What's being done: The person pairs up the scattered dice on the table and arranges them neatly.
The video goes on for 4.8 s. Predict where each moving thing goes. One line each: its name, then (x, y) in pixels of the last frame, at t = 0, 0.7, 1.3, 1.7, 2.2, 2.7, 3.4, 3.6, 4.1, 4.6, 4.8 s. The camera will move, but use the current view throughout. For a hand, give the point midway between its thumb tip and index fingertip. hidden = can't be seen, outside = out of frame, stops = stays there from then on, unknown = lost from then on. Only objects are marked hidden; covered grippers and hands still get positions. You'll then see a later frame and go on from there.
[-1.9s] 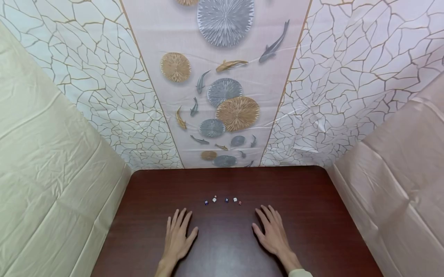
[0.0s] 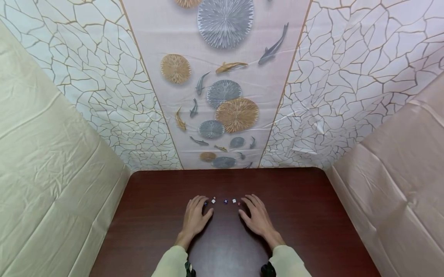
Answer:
white die: (213, 201) (213, 201) (213, 201) (213, 201) (214, 201) (212, 202) (213, 206) (214, 210) (217, 221) (223, 232) (225, 235)
left hand: (215, 202) (217, 202) (218, 202) (218, 202) (218, 202) (216, 203) (217, 206) (218, 210) (221, 222) (228, 232) (229, 234)

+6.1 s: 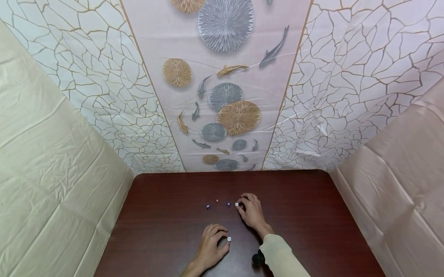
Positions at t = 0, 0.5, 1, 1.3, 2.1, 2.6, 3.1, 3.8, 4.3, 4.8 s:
white die: (237, 204) (237, 203) (237, 204) (239, 207) (240, 221) (240, 229) (237, 235) (234, 239) stops
right hand: (241, 204) (241, 203) (242, 203) (243, 207) (245, 222) (244, 229) (242, 235) (239, 238) stops

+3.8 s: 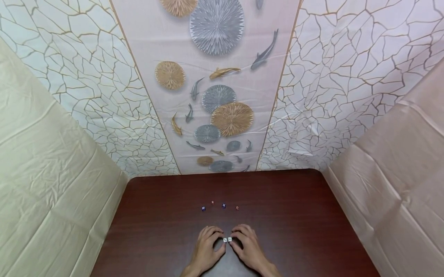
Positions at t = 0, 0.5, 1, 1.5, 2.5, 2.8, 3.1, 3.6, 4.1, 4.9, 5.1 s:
left hand: (229, 240) (229, 239) (229, 239) (229, 239) (229, 239) (227, 235) (218, 225) (208, 213) (206, 209) stops

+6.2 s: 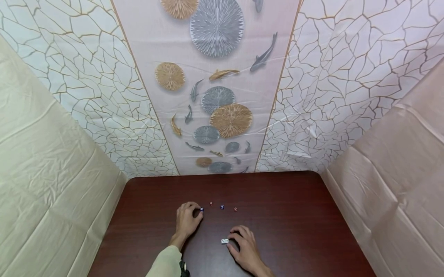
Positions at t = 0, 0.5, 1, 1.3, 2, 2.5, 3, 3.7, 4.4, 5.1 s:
blue die: (201, 209) (201, 210) (204, 214) (209, 219) (220, 230) stops
left hand: (206, 209) (206, 210) (209, 214) (214, 218) (224, 230) stops
right hand: (231, 241) (231, 241) (231, 241) (231, 241) (231, 240) (231, 240) (231, 241) (232, 241) (231, 240) (236, 227)

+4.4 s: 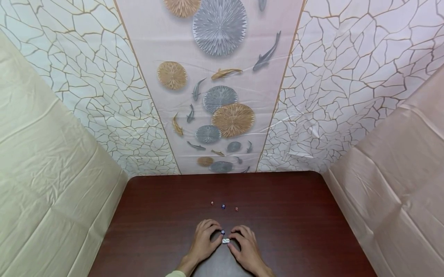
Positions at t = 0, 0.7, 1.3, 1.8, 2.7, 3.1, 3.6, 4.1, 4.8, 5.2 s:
blue die: (223, 206) (223, 206) (223, 206) (223, 206) (223, 206) (224, 206) (224, 205) (227, 209) (228, 222) (229, 228)
right hand: (233, 240) (237, 227) (236, 210) (231, 206) (229, 206) (228, 206) (229, 205) (231, 208) (234, 221) (234, 227)

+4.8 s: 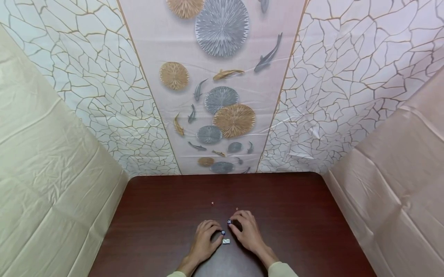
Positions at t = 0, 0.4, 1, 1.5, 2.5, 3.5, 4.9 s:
blue die: (229, 222) (229, 228) (228, 231) stops
left hand: (227, 232) (228, 232) (228, 232) (227, 232) (228, 232) (227, 231) (215, 204)
right hand: (234, 221) (234, 228) (233, 231) stops

